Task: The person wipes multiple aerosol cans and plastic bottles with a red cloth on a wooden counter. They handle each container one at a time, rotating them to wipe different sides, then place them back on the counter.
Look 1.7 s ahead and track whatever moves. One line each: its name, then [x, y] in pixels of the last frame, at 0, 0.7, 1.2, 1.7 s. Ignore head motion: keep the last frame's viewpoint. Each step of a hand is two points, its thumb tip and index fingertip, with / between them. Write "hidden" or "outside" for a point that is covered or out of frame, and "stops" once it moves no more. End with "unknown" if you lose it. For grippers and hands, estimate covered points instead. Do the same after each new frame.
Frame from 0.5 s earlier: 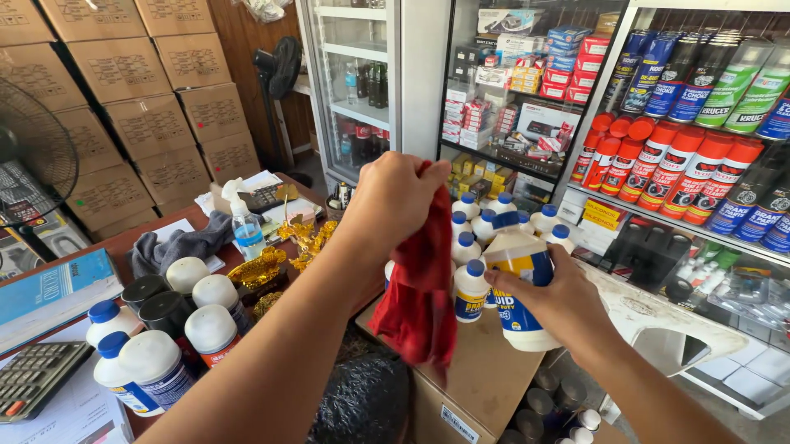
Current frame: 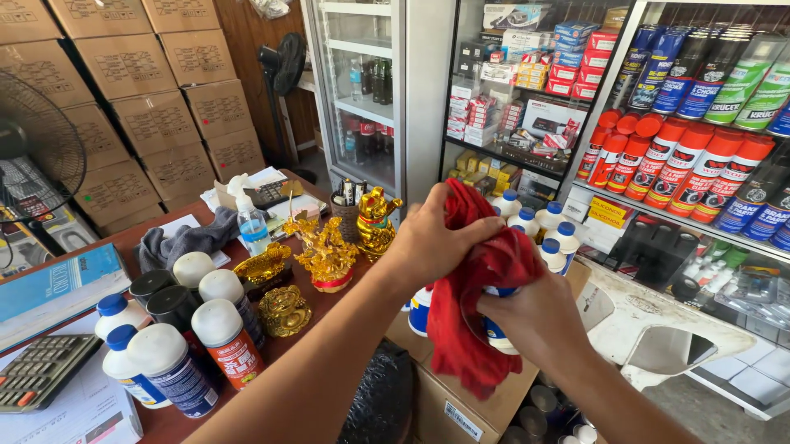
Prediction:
red cloth: [475, 284] [459, 297] [415, 304] [450, 317]
white brake fluid bottle with blue and yellow label: [504, 314] [501, 320] [471, 310] [482, 326]
left hand: [498, 232]/[459, 200] [465, 225]/[484, 212] [436, 227]/[434, 234] [473, 253]/[464, 242]
right hand: [474, 299]/[494, 251] [497, 272]/[481, 282] [447, 265]/[443, 284] [459, 298]/[485, 271]

